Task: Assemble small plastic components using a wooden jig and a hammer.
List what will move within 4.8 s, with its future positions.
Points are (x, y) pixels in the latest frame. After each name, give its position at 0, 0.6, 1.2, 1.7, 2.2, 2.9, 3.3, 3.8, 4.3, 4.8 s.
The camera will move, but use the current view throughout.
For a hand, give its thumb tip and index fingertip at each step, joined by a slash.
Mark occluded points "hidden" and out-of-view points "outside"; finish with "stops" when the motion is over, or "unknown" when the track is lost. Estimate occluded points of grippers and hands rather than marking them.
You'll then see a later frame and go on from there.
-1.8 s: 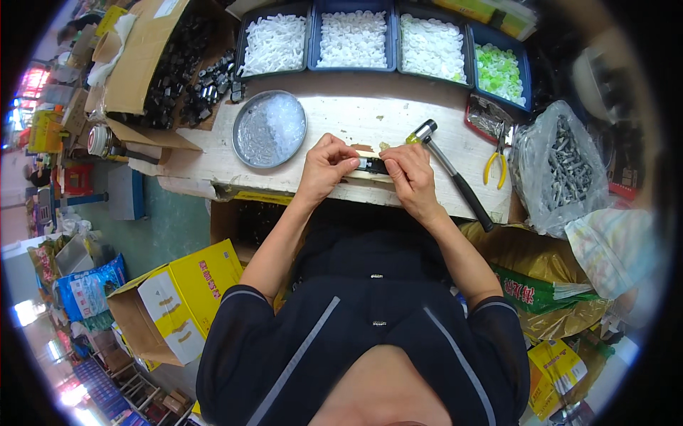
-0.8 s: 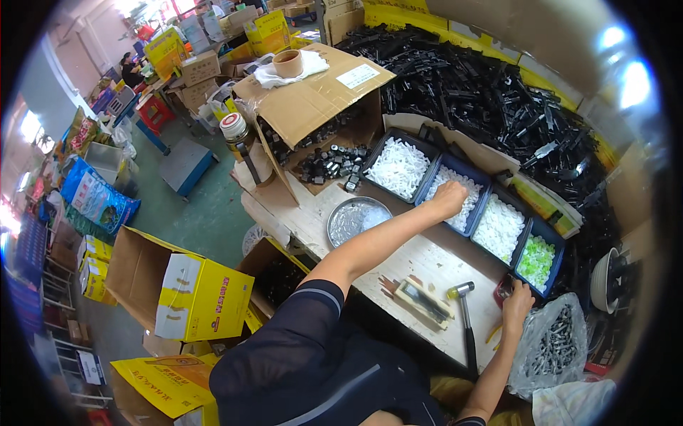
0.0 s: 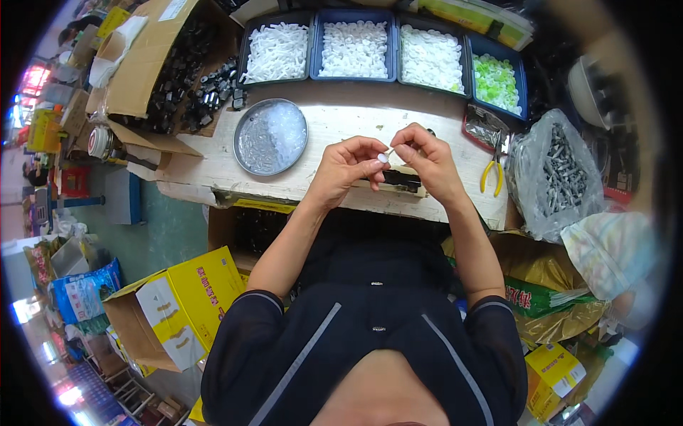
long black plastic housing: (399, 179) (399, 179) (399, 179) (399, 179) (399, 179) (399, 179) (399, 179) (399, 179) (399, 179) (376, 176)
white plastic gear disc: hidden hidden hidden hidden hidden hidden (422, 129) (399, 152) (390, 164) (381, 177)
left hand: (381, 161)/(386, 150) (374, 165)/(377, 146) (366, 164)/(366, 150) (367, 174)/(369, 162) (417, 105)/(411, 97) (431, 68)/(433, 62) (419, 128)/(422, 124) (395, 154)/(400, 147) (382, 163)/(383, 154) (375, 188)/(379, 169)
right hand: (397, 149)/(395, 148) (385, 159)/(386, 157) (390, 166)/(391, 164) (380, 172)/(380, 169) (487, 132)/(485, 126) (487, 125)/(486, 121) (441, 117)/(441, 114) (401, 140)/(403, 135) (400, 167)/(402, 165) (391, 185)/(388, 180)

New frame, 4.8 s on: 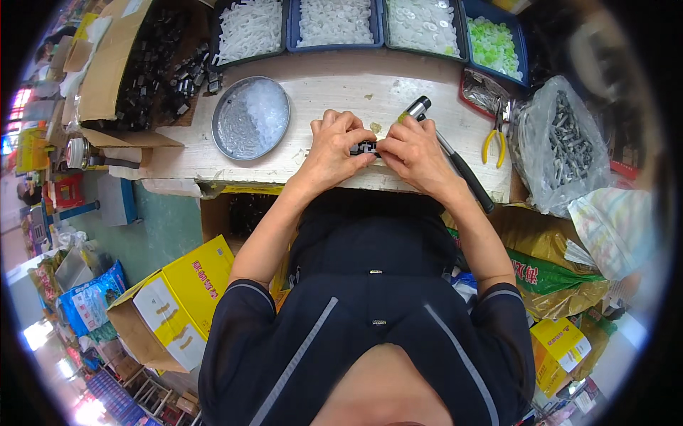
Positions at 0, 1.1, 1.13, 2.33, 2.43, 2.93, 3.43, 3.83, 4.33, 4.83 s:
long black plastic housing: (369, 148) (388, 152) stops
small green plastic gear: hidden hidden hidden (406, 116) (403, 121) (404, 125) (399, 133) (391, 140) (388, 146) (386, 144)
left hand: (369, 161)/(372, 140) (478, 56)/(481, 55) (476, 55)/(479, 55) (401, 120)/(403, 110) (397, 123)/(400, 114) (391, 138)/(395, 130) (389, 146)/(395, 136) (387, 152)/(391, 138) (386, 155)/(383, 128) (378, 148)/(381, 129)
right hand: (386, 156)/(383, 151) (471, 98)/(465, 89) (471, 99)/(465, 91) (424, 104)/(420, 102) (420, 105)/(414, 103) (409, 109)/(405, 109) (401, 119)/(398, 120) (401, 125)/(397, 126) (395, 133)/(392, 134) (397, 145)/(396, 139)

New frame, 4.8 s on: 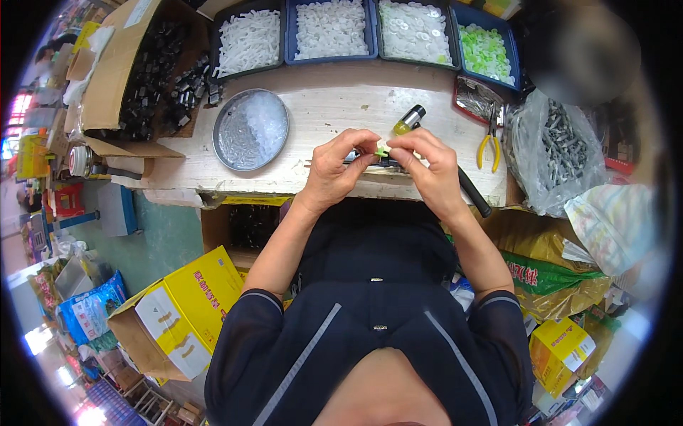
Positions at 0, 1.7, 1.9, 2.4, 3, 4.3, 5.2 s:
grey cylindrical rod: hidden hidden hidden hidden hidden (519, 104) (386, 130)
left hand: (374, 157)/(376, 137) (370, 162)/(372, 152) (375, 162)/(378, 153) (279, 49)/(275, 38) (272, 24)/(270, 22) (245, 124)/(246, 115) (350, 144)/(348, 133)
right hand: (392, 153)/(391, 147) (449, 127)/(447, 122) (546, 109)/(546, 103) (548, 132)/(551, 116) (552, 128)/(556, 130) (521, 115)/(523, 101) (392, 135)/(395, 124)

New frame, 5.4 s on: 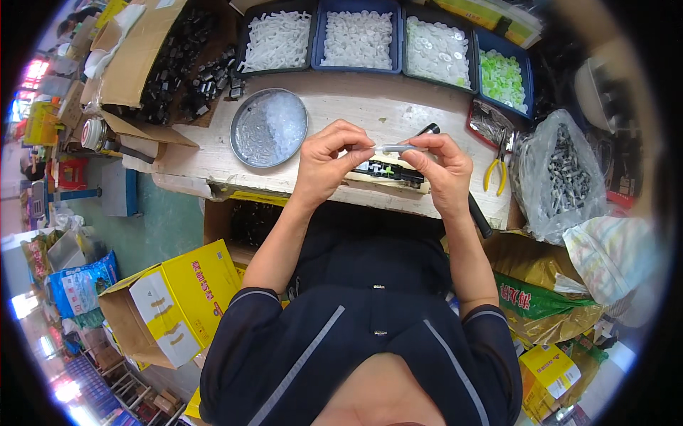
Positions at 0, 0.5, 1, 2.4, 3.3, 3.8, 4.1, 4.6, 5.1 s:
hammer with yellow tip and black handle: (471, 202) (471, 202) (471, 202) (471, 202) (471, 202) (471, 202) (452, 173) (456, 207) (456, 209)
black plastic cover: hidden hidden hidden outside (392, 159) (370, 166) (394, 171) (393, 169) (394, 165)
grey cylindrical rod: (400, 148) (409, 174) (413, 177) (405, 180) hidden hidden hidden hidden hidden
small white plastic stem: (377, 148) (387, 163) (395, 174) hidden hidden hidden hidden hidden hidden
left hand: (370, 154)/(371, 144) (389, 173)/(398, 168) (384, 177)/(388, 161) (379, 182)/(380, 178) (362, 178)/(359, 144) (360, 176)/(365, 147) (361, 178)/(381, 159) (355, 169)/(394, 172) (359, 169)/(393, 171)
right hand: (406, 155)/(410, 145) (424, 171)/(419, 167) (430, 173)/(428, 176) outside (400, 173)/(393, 149) (380, 177)/(374, 153) (442, 167)/(448, 149) (439, 194)/(438, 182) (430, 194)/(438, 195)

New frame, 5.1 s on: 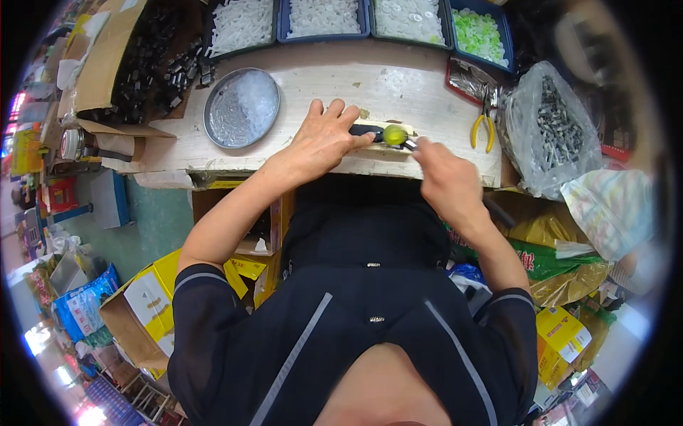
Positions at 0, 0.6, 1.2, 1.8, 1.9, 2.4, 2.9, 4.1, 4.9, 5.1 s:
hammer with yellow tip and black handle: (443, 168) (419, 147) (443, 157) (446, 143) stops
yellow-handled pliers: (486, 119) (486, 119) (486, 119) (486, 115) (488, 116) (402, 148) (396, 167) hidden hidden hidden
long black plastic housing: (376, 137) (376, 137) (366, 135) (358, 113) (351, 125) (342, 137) (334, 179) hidden hidden hidden
black plastic cover: (372, 132) (364, 132) (368, 132) (357, 117) (351, 128) (341, 138) (335, 179) hidden hidden hidden
left hand: (337, 140)/(373, 138) (338, 138)/(352, 88) (339, 152)/(343, 106) (346, 105)/(352, 88) (351, 105)/(357, 97) (355, 135)/(358, 123) (346, 151)/(359, 158) (217, 85)/(208, 83) (212, 112)/(208, 102) (211, 111)/(206, 101)
right hand: (414, 156)/(423, 157) (400, 136)/(395, 130) (417, 140)/(412, 126) (468, 129)/(483, 128) (475, 127)/(484, 130) (401, 164)/(407, 158) (397, 183)/(408, 175) (439, 59)/(443, 50) outside outside

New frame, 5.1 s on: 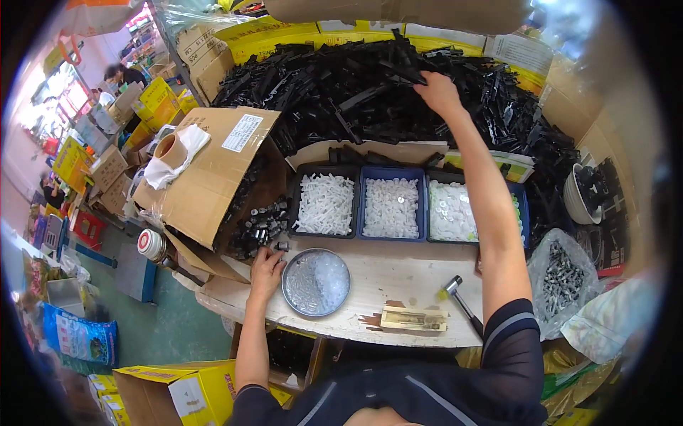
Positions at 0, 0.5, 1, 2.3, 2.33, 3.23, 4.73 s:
long black plastic housing: (406, 75) (418, 176) (427, 191) (395, 317) (396, 318) (413, 322) (422, 322)
small black and silver block: hidden (275, 254) (258, 259) (380, 313) (381, 314) (396, 314) (393, 315)
left hand: (283, 263)/(280, 253) (278, 261)/(278, 246) (255, 259)/(255, 249) (372, 304)/(376, 299) (374, 304)/(378, 300) (392, 306)/(395, 299) (391, 221)/(392, 213)
right hand: (416, 86)/(419, 75) (429, 187)/(431, 168) (431, 202)/(432, 180) (407, 322)/(393, 310) (406, 322)/(394, 309) (415, 304)/(414, 302) (496, 263)/(492, 256)

